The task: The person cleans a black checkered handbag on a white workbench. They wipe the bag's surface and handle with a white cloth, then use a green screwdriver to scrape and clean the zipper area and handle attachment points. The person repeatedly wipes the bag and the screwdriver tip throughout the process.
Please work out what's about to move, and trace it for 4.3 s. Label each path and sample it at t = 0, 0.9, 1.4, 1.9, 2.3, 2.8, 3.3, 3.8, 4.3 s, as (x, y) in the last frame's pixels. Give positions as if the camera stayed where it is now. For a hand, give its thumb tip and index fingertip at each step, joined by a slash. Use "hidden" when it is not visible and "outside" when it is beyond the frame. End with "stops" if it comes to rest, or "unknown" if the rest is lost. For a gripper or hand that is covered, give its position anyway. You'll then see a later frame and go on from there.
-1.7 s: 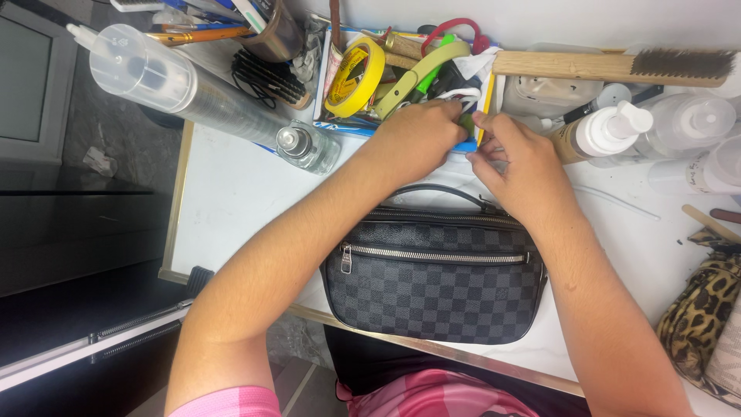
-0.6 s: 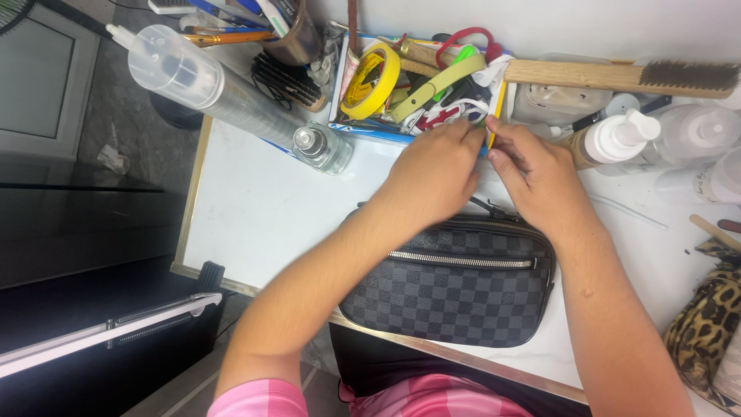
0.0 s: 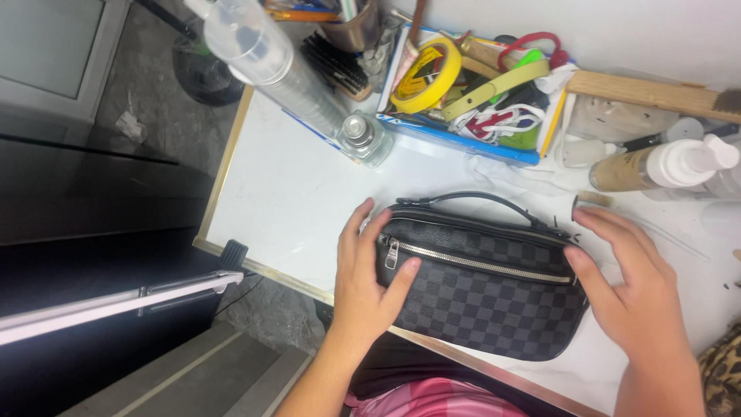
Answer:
black checkered handbag: (480, 284) (502, 291) (507, 292) (535, 295) (531, 310) (503, 314) (565, 318) (565, 318) (523, 309)
white cloth: hidden hidden (634, 265) (704, 327) (667, 293) (666, 289) (586, 354) (407, 248) (403, 221)
left hand: (414, 261)/(384, 214) (422, 216)/(414, 189) (432, 212)/(424, 193) (454, 275)/(420, 209) (450, 291)/(420, 226) (437, 253)/(419, 216) (584, 370)/(585, 317) (421, 253)/(428, 237) (450, 232)/(411, 213)
right hand: (572, 250)/(587, 213) (604, 294)/(617, 261) (612, 304)/(624, 279) (715, 343)/(738, 342) (673, 316)/(692, 317) (672, 291)/(690, 299) (588, 360)/(609, 357) (622, 278)/(627, 262) (596, 256)/(600, 238)

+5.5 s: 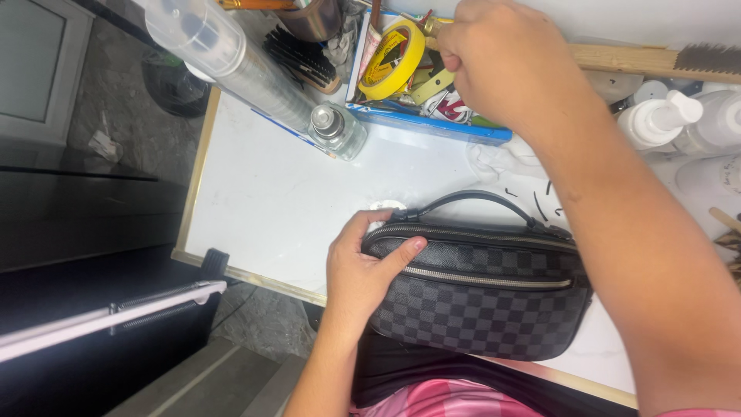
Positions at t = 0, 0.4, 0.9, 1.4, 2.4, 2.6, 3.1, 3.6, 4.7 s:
black checkered handbag: (477, 290) (486, 289) (493, 291) (490, 286) (489, 310) (489, 310) (489, 310) (489, 310) (537, 292)
white cloth: (382, 215) (384, 224) (384, 227) (386, 221) (495, 260) (503, 268) (501, 273) (512, 253) (489, 264)
green-handled screwdriver: hidden (475, 62) (482, 61) (511, 132) (575, 285) (590, 280) (575, 301) (565, 278) (525, 329)
left hand: (423, 239)/(395, 216) (433, 261)/(400, 221) (434, 268)/(406, 221) (426, 242)/(403, 213) (502, 271)/(486, 219) (489, 261)/(487, 228) (461, 265)/(480, 259) (493, 250)/(479, 236) (496, 316)/(443, 246)
right hand: (462, 61)/(462, 65) (478, 92)/(474, 72) (474, 97)/(471, 81) (556, 178)/(541, 158) (514, 275)/(527, 259) (530, 263)/(536, 246) (530, 291)/(515, 271) (511, 258)/(517, 234) (517, 310)/(503, 268)

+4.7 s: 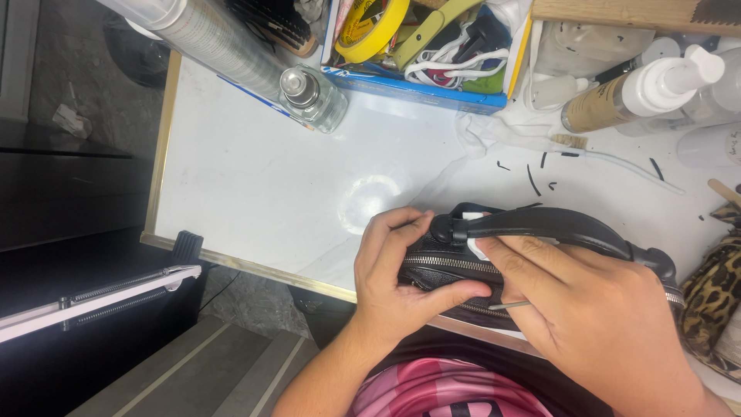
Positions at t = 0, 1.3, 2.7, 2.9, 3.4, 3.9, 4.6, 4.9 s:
black checkered handbag: (527, 266) (528, 278) (529, 282) stops
white cloth: (476, 239) (506, 258) (497, 261) (488, 259) (479, 260) (478, 259) (478, 256) (503, 260)
green-handled screwdriver: (515, 305) (512, 267) (508, 265) (501, 262) (494, 264) (489, 261) (489, 259) (521, 264)
left hand: (484, 293)/(426, 221) (459, 258)/(432, 234) (447, 259)/(432, 238) (446, 259)/(430, 238) (446, 261)/(430, 240) (447, 259)/(431, 240) (448, 259)/(435, 236) (449, 255)/(437, 232)
right hand: (506, 286)/(491, 242) (556, 302)/(545, 264) (550, 293)/(537, 271) (536, 286)/(523, 272) (524, 286)/(514, 271) (512, 290)/(504, 271) (520, 297)/(509, 272) (553, 289)/(539, 269)

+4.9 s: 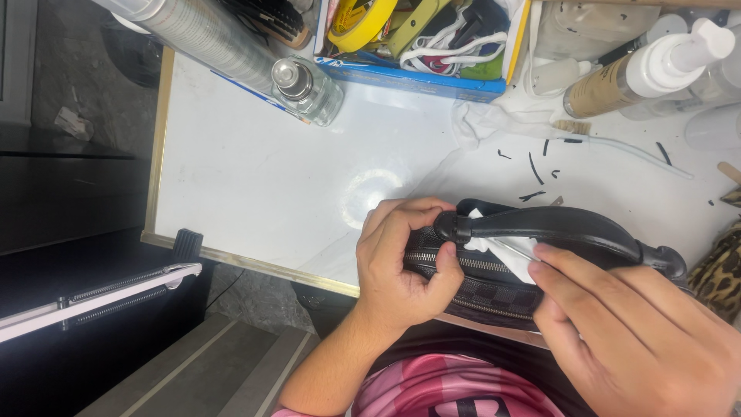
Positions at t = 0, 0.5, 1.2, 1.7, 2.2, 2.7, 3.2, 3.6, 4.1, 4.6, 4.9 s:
white cloth: (500, 247) (488, 244) (492, 229) (501, 233) (493, 220) (494, 217) (506, 232) (503, 237) (500, 241) (502, 247) (509, 247)
green-handled screwdriver: (519, 251) (499, 244) (522, 329) (529, 355) (518, 326) (514, 329) (558, 314) (519, 254) (515, 250) (518, 259) (650, 289)
left hand: (448, 245)/(435, 222) (448, 248)/(435, 224) (451, 258)/(438, 222) (448, 255)/(438, 219) (448, 257)/(435, 227) (449, 254)/(436, 232) (449, 250)/(444, 221) (448, 247)/(443, 222) (445, 245)/(442, 221) (448, 248)/(440, 218) (449, 250)/(456, 216)
right hand: (552, 276)/(537, 256) (535, 265)/(516, 249) (480, 348)/(519, 258) (484, 359)/(505, 271) (471, 354)/(500, 255) (475, 353)/(503, 259) (542, 329)/(558, 276) (560, 288)/(547, 251) (556, 280)/(530, 248) (580, 305)/(549, 269) (617, 297)/(641, 262)

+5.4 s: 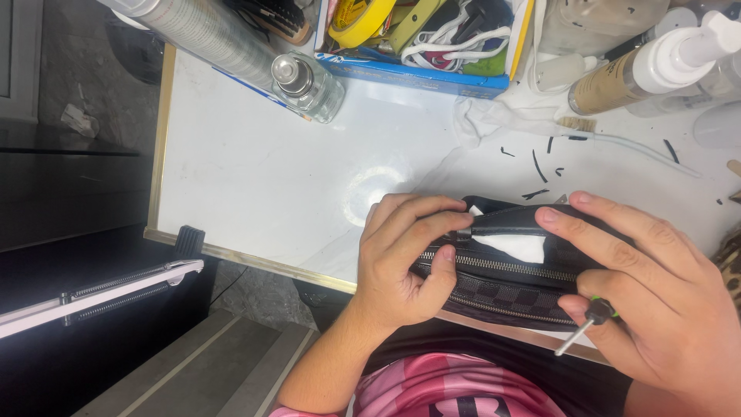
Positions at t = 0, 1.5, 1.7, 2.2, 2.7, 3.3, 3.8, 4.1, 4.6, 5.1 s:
black checkered handbag: (544, 269) (526, 253) (506, 258) (496, 257) stops
white cloth: (512, 244) (495, 195) (489, 190) (551, 207) (592, 189) (615, 198) (633, 202) (622, 200) (595, 137) (603, 261)
green-handled screwdriver: (597, 313) (554, 144) (533, 145) (638, 208) (699, 169) outside (740, 174) (724, 188) (719, 195) outside
left hand: (452, 246)/(461, 219) (463, 227)/(452, 188) (476, 203)/(469, 183) (518, 223)/(520, 189) (580, 182)/(582, 162) (579, 183)/(552, 169) (594, 210)/(652, 171) (609, 174)/(618, 156) (494, 105)/(504, 106) (571, 169)/(549, 176)
right hand: (568, 299)/(600, 293) (540, 204)/(543, 170) (518, 196)/(532, 163) (552, 222)/(601, 222) (613, 185)/(663, 187) (712, 211)/(717, 181) (646, 167)/(692, 180) (645, 238)/(680, 199) (631, 229)/(631, 170) outside/(712, 189)

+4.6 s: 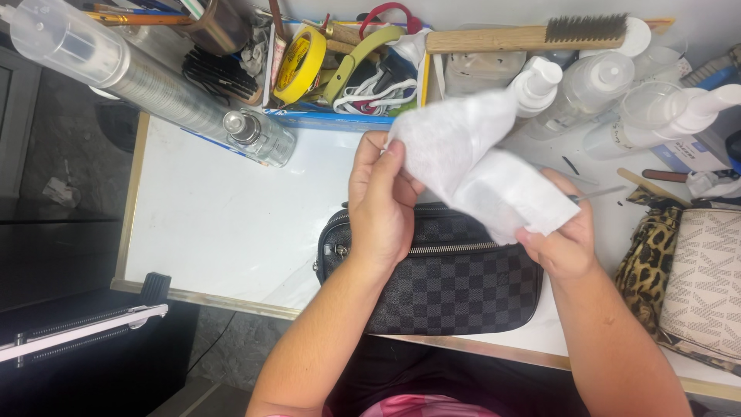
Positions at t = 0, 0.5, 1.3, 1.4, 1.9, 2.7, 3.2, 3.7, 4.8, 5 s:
white cloth: (477, 162) (488, 259) (482, 273) (494, 283) (518, 225) (611, 216) (534, 221) hidden (524, 83) (564, 101)
green-handled screwdriver: (582, 197) (587, 175) (581, 188) (569, 180) (610, 160) (613, 166) (580, 200) (587, 196) (589, 184) (583, 206)
narrow white cloth strip: hidden hidden hidden hidden hidden (278, 317) (451, 262) hidden (535, 168) (550, 182)
left hand: (391, 146)/(401, 146) (458, 189)/(441, 196) (493, 205)/(485, 191) (491, 208)/(484, 195) (408, 229)/(403, 231) (268, 196)/(267, 194) (484, 194)/(471, 168) (439, 116)/(440, 113) (498, 130)/(518, 133) (496, 151)/(531, 149)
right hand: (528, 233)/(520, 185) (580, 198)/(558, 192) (511, 192)/(551, 198) (509, 182)/(545, 190) (562, 135)/(586, 153) (587, 140)/(602, 168) (518, 178)/(560, 193) (541, 181)/(568, 197) (534, 190)/(559, 167) (515, 197)/(539, 174)

